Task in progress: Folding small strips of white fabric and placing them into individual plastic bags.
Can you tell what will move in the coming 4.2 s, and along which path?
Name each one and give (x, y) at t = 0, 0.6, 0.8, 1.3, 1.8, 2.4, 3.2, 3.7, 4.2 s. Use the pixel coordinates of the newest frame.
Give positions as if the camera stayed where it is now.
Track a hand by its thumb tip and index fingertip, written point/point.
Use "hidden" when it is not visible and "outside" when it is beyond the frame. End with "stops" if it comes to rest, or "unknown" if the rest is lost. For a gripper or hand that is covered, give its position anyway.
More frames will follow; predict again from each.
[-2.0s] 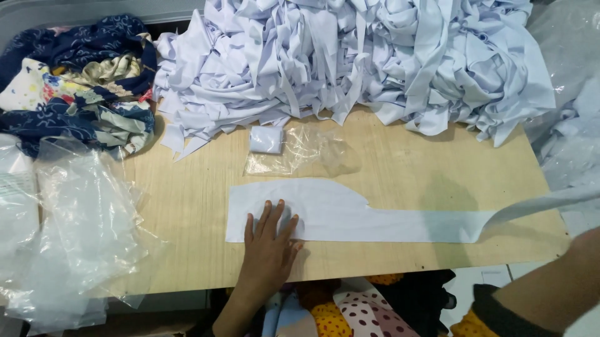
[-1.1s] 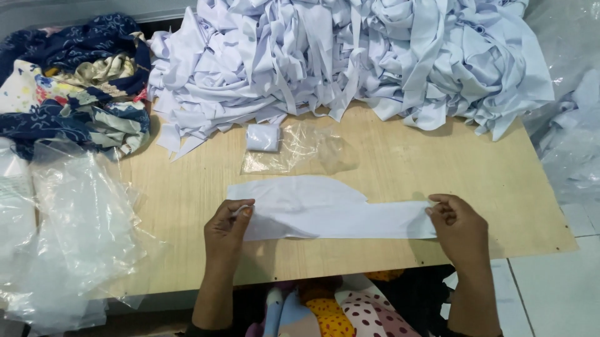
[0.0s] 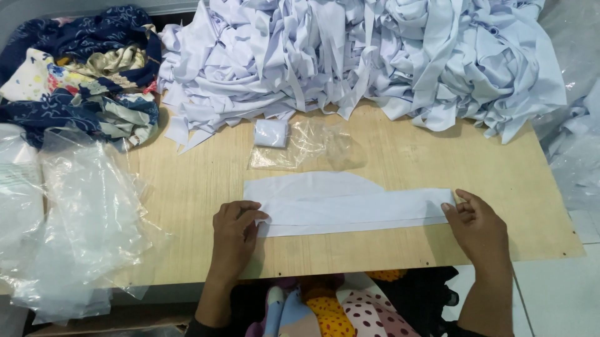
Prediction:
white fabric strip: (345, 207) (341, 204) (341, 205) (373, 201) (338, 199) (334, 197) (330, 201) (317, 202) (316, 201)
left hand: (256, 228)/(266, 219) (246, 232)/(256, 224) (243, 229)/(254, 224) (262, 226)/(264, 217) (299, 205)/(292, 207) (292, 216)/(287, 220) (285, 226)/(279, 213) (285, 221)/(282, 217) (286, 223)/(282, 219)
right hand: (444, 210)/(457, 198) (446, 201)/(452, 209) (439, 208)/(449, 210) (476, 202)/(484, 194) (404, 199)/(409, 184) (394, 209)/(398, 206) (374, 212)/(385, 211) (329, 222)/(340, 214) (322, 224)/(332, 213)

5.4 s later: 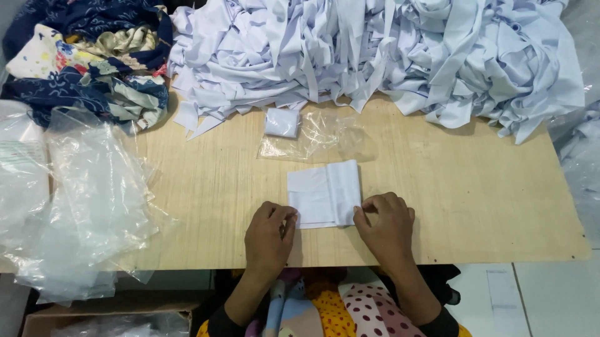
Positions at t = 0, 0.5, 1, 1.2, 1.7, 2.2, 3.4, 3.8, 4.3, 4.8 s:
white fabric strip: (324, 194) (313, 192) (308, 197) (304, 198) (302, 195) (313, 201) (322, 196) (321, 201) stops
left hand: (293, 220)/(294, 214) (289, 212)/(292, 210) (298, 212)/(284, 202) (293, 213)/(284, 202) (288, 217)/(262, 193) (294, 223)/(284, 201) (330, 227)/(334, 216) (315, 225)/(319, 213) (316, 225)/(321, 213) (305, 189)/(294, 170)
right hand: (358, 211)/(365, 212) (327, 208)/(333, 210) (335, 209)/(336, 204) (327, 216)/(329, 212) (295, 208)/(277, 199) (335, 216)/(324, 211) (354, 228)/(338, 216) (341, 219)/(345, 217) (337, 209)/(342, 205) (334, 193)/(334, 191)

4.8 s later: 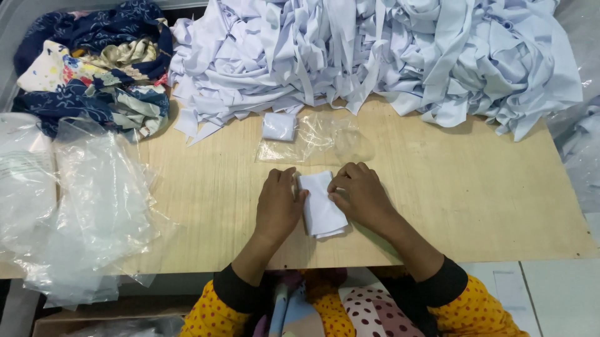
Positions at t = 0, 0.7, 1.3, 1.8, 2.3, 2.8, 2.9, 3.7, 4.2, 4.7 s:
white fabric strip: (322, 203) (324, 211) (325, 214) (326, 219) (327, 230) (327, 230) (328, 231) (328, 219) (311, 140) (314, 140)
left hand: (304, 192)/(293, 173) (306, 195)/(314, 182) (309, 202)/(309, 202) (310, 206)/(312, 199) (314, 215)/(320, 213) (319, 238)/(322, 234) (320, 247)/(321, 240) (319, 224)/(322, 208) (306, 147)/(314, 140) (312, 149)/(317, 138)
right hand: (334, 195)/(334, 193) (335, 196)/(325, 179) (331, 198)/(331, 196) (336, 204)/(333, 196) (337, 225)/(332, 213) (339, 230)/(334, 226) (341, 240)/(338, 234) (340, 214)/(333, 206) (314, 141)/(326, 116) (317, 139)/(323, 135)

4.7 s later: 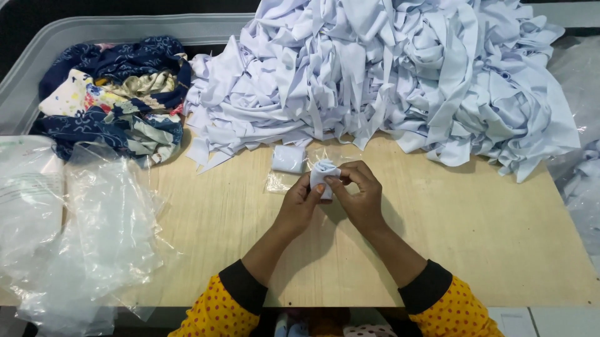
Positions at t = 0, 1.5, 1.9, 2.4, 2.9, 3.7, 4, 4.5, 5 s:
white fabric strip: (323, 178) (320, 190) (322, 178) (320, 178) (320, 177) (351, 175) (348, 173) (335, 172) (338, 172)
clear plastic bag with folded white fabric inside: (305, 168) (305, 168) (305, 168) (305, 168) (305, 168) (307, 172) (309, 173) stops
left hand: (322, 186)/(326, 175) (318, 196)/(323, 185) (316, 184)/(311, 176) (309, 177)/(308, 172) (310, 180)/(307, 171) (333, 199)/(331, 170) (344, 213)/(341, 172) (345, 213)/(344, 172) (329, 200)/(330, 172)
right hand: (327, 177)/(333, 174) (332, 191)/(326, 177) (336, 179)/(334, 169) (332, 178)/(331, 167) (331, 179)/(330, 164) (360, 174)/(358, 164) (351, 173)/(351, 163) (342, 175)/(340, 166) (343, 175)/(342, 163)

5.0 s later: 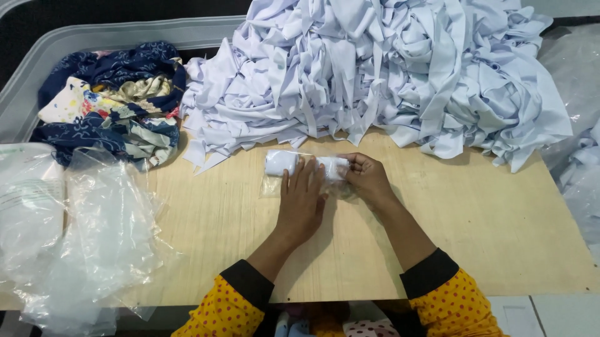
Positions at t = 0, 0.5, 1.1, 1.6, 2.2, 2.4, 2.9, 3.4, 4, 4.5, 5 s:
white fabric strip: (333, 168) (325, 169) (327, 171) (329, 171) (328, 177) (327, 176) (324, 177) (327, 172) (327, 175) stops
left hand: (324, 196)/(324, 167) (341, 209)/(335, 171) (288, 177)/(288, 154) (322, 187)/(319, 158) (327, 191)/(318, 158) (328, 193)/(317, 158) (296, 175)/(297, 167) (329, 195)/(318, 183) (334, 202)/(338, 199) (295, 193)/(299, 177) (315, 189)/(307, 168)
right hand: (337, 170)/(337, 159) (333, 170)/(333, 162) (339, 173)/(335, 160) (336, 175)/(332, 163) (332, 178)/(326, 169) (329, 178)/(322, 170) (338, 178)/(326, 168) (338, 172)/(329, 164) (332, 179)/(328, 170) (340, 187)/(326, 179) (341, 185)/(326, 174)

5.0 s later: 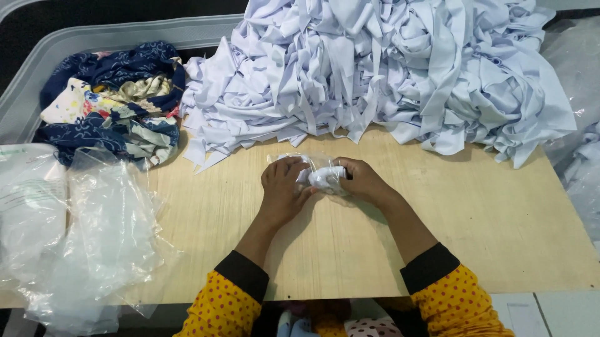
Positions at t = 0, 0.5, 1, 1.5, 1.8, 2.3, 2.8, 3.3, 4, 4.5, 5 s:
white fabric strip: (327, 177) (323, 171) (317, 172) (317, 170) (314, 170) (312, 171) (313, 172) (311, 171) (309, 168) stops
clear plastic bag with folded white fabric inside: (307, 175) (308, 173) (306, 171) (301, 168) (299, 170) (298, 167) (302, 168) (300, 166) (296, 162) stops
left hand: (317, 187)/(309, 166) (319, 193)/(308, 167) (312, 189)/(304, 160) (321, 189)/(309, 185) (320, 189)/(320, 187) (293, 180)/(293, 166) (310, 180)/(301, 164) (308, 184)/(299, 158) (295, 175)/(289, 172) (307, 181)/(295, 172) (304, 183)/(301, 184)
right hand: (343, 182)/(328, 172) (336, 172)/(324, 164) (327, 174)/(319, 168) (324, 172)/(319, 167) (319, 174)/(314, 169) (326, 173)/(315, 164) (326, 175)/(314, 162) (320, 175)/(309, 166) (318, 172)/(310, 164) (311, 173)/(313, 176) (314, 172)/(311, 165)

